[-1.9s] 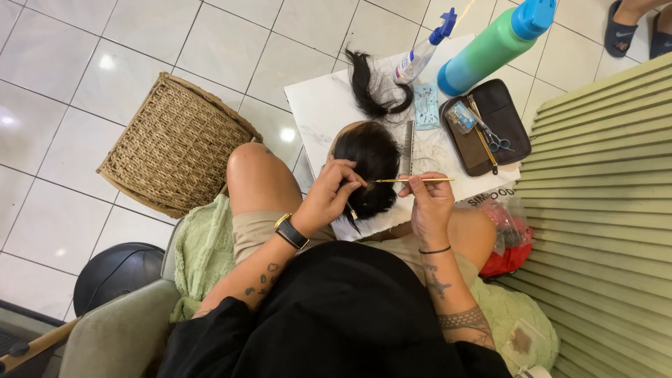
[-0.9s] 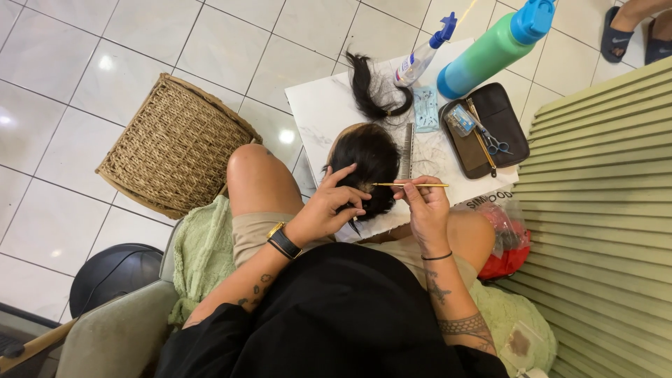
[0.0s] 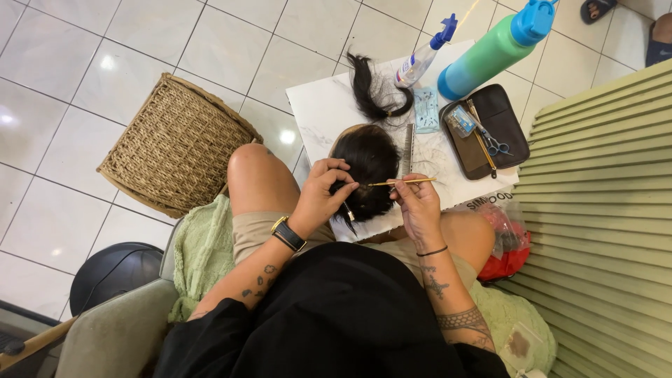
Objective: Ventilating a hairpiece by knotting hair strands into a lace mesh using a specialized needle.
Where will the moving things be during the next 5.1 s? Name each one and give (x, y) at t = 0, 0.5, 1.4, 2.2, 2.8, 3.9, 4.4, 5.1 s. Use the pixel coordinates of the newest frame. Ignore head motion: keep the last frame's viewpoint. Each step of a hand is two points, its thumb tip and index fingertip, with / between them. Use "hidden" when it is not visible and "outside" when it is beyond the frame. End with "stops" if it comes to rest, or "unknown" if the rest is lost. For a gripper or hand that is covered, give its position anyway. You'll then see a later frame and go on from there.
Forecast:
gold ventilating needle: (403, 182) (402, 182) (405, 184) (406, 184) (405, 184) (444, 183) (411, 188) (409, 189)
left hand: (356, 184)/(351, 182) (350, 182)/(346, 182) (354, 180)/(351, 181) (348, 177)/(347, 178) (347, 180)/(346, 181) (370, 218)/(360, 217) stops
right hand: (399, 182)/(405, 177) (400, 182)/(406, 178) (404, 183)/(411, 181) (399, 184)/(409, 182) (400, 184)/(409, 182) (443, 180)/(446, 180) (407, 187)/(415, 184) (402, 188)/(410, 186)

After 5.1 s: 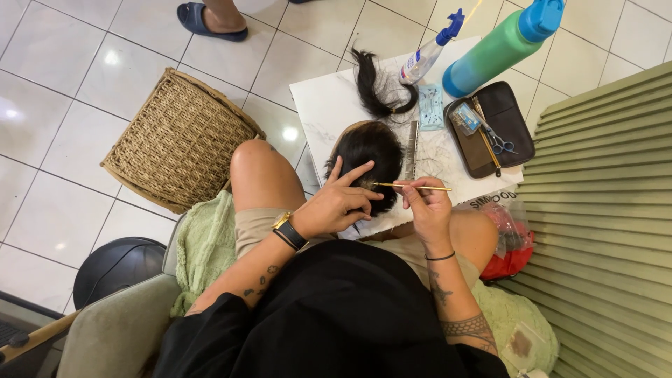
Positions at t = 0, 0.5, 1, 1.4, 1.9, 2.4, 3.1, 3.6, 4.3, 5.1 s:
gold ventilating needle: (414, 186) (404, 180) (406, 181) (410, 180) (409, 182) (414, 181) (486, 151) (422, 158) (423, 180) (426, 218)
gray metal comb: (412, 152) (412, 152) (412, 152) (412, 152) (412, 152) (412, 152) (412, 152) (414, 147) (419, 171) (387, 197)
left hand: (373, 218)/(364, 216) (358, 185)/(354, 180) (357, 177)/(352, 176) (356, 177)/(352, 178) (359, 179)/(355, 180) (359, 179)/(355, 180) (372, 169)/(365, 170) (414, 133)/(408, 129) (268, 125)/(260, 121) (268, 127)/(261, 131)
right hand: (406, 185)/(414, 183) (403, 179)/(407, 176) (405, 180)/(410, 177) (408, 179)/(415, 175) (410, 179)/(416, 178) (413, 177)/(420, 178) (496, 145)/(491, 150) (407, 164)/(425, 157) (436, 187)/(435, 183) (428, 211)/(417, 204)

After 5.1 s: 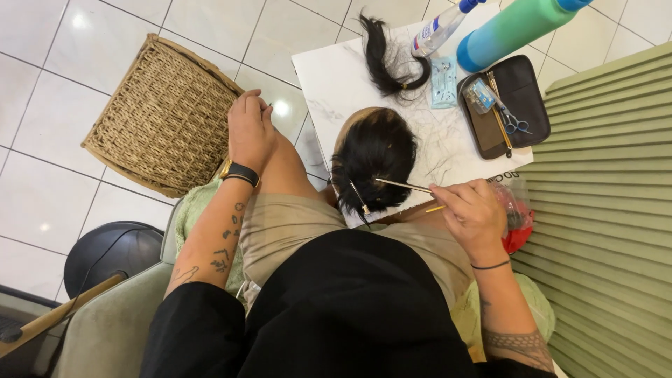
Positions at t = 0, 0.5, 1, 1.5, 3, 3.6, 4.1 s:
gold ventilating needle: (443, 206) (478, 178) (424, 203) (424, 154) (434, 204) (459, 182) (482, 159)
gray metal comb: (407, 186) (454, 130) (383, 183) (382, 132) (416, 162) (390, 175) hidden
right hand: (445, 199)/(434, 192) (490, 156)/(477, 145) (427, 186)/(414, 182) (425, 127)/(417, 127) (432, 190)/(431, 182) (428, 183)/(418, 174) (477, 127)/(466, 124)

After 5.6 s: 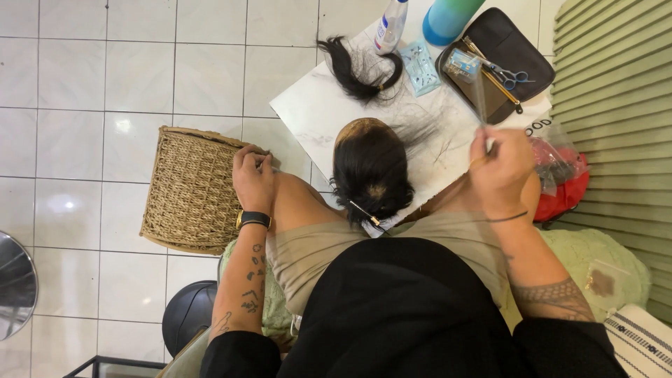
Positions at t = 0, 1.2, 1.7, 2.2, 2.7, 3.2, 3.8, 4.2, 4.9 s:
gold ventilating needle: (487, 155) (440, 171) (409, 198) (435, 185) (391, 245) (317, 295) (437, 180) (445, 162) (415, 156)
gray metal comb: (480, 97) (378, 112) stops
left hand: (267, 156)/(261, 163) (382, 210)/(378, 206) (379, 206)/(377, 204) (332, 200)/(332, 191) (383, 241)/(392, 223) (306, 292)/(308, 293) (360, 249)/(359, 246) (373, 220)/(372, 217) (375, 207)/(371, 209)
right hand: (482, 129)/(486, 134) (420, 187)/(404, 174) (397, 221)/(395, 222) (431, 178)/(425, 175) (376, 241)/(379, 240) (306, 292)/(306, 292) (437, 164)/(406, 171) (434, 165)/(431, 159) (401, 158)/(403, 155)

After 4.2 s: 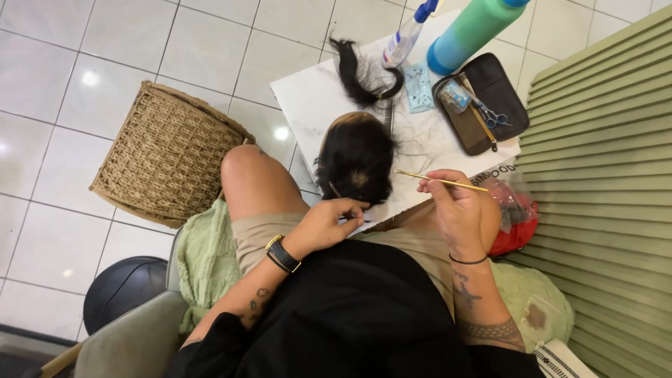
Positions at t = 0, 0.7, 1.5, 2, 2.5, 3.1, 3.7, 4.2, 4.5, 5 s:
gold ventilating needle: (443, 181) (416, 169) (410, 171) (404, 158) (403, 163) (405, 163) (410, 160) (409, 166) (408, 153) (454, 118)
left hand: (363, 221)/(362, 218) (369, 208)/(364, 209) (372, 209)/(366, 209) (371, 208)/(367, 209) (352, 175)/(350, 172) (342, 169)/(341, 171) (348, 174)/(347, 174) (348, 175)/(348, 176) (351, 178)/(349, 179) (371, 207)/(365, 207)
right hand: (432, 181)/(430, 175) (403, 168)/(405, 165) (394, 173)/(399, 168) (394, 161)/(401, 157) (397, 163)/(402, 159) (398, 164)/(404, 159) (405, 162)/(412, 156) (403, 163)/(411, 163) (398, 152)/(407, 150) (446, 111)/(452, 114)

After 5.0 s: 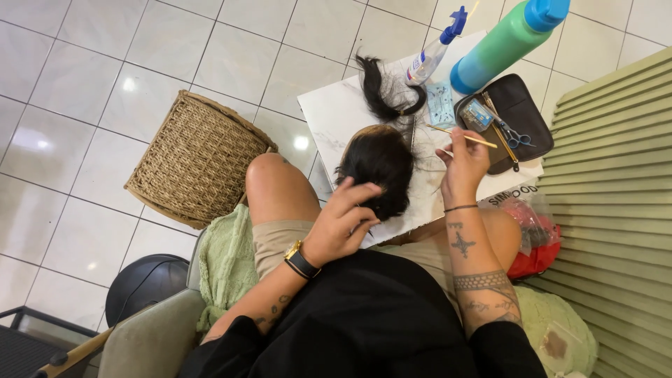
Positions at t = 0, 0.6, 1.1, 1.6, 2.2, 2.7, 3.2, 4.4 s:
gold ventilating needle: (463, 136) (421, 185) (418, 186) (411, 177) (413, 178) (418, 178) (420, 177) (463, 136)
left hand: (380, 220)/(375, 219) (385, 223)/(378, 224) (385, 224)/(377, 224) (380, 216)/(377, 217) (358, 184)/(357, 185) (362, 186)/(360, 188) (362, 187)/(361, 189) (373, 206)/(367, 208)
right hand: (456, 130)/(462, 133) (413, 186)/(421, 181) (409, 186)/(416, 184) (405, 178)/(410, 174) (409, 178)/(413, 175) (413, 177)/(420, 174) (415, 176)/(423, 174) (461, 130)/(467, 133)

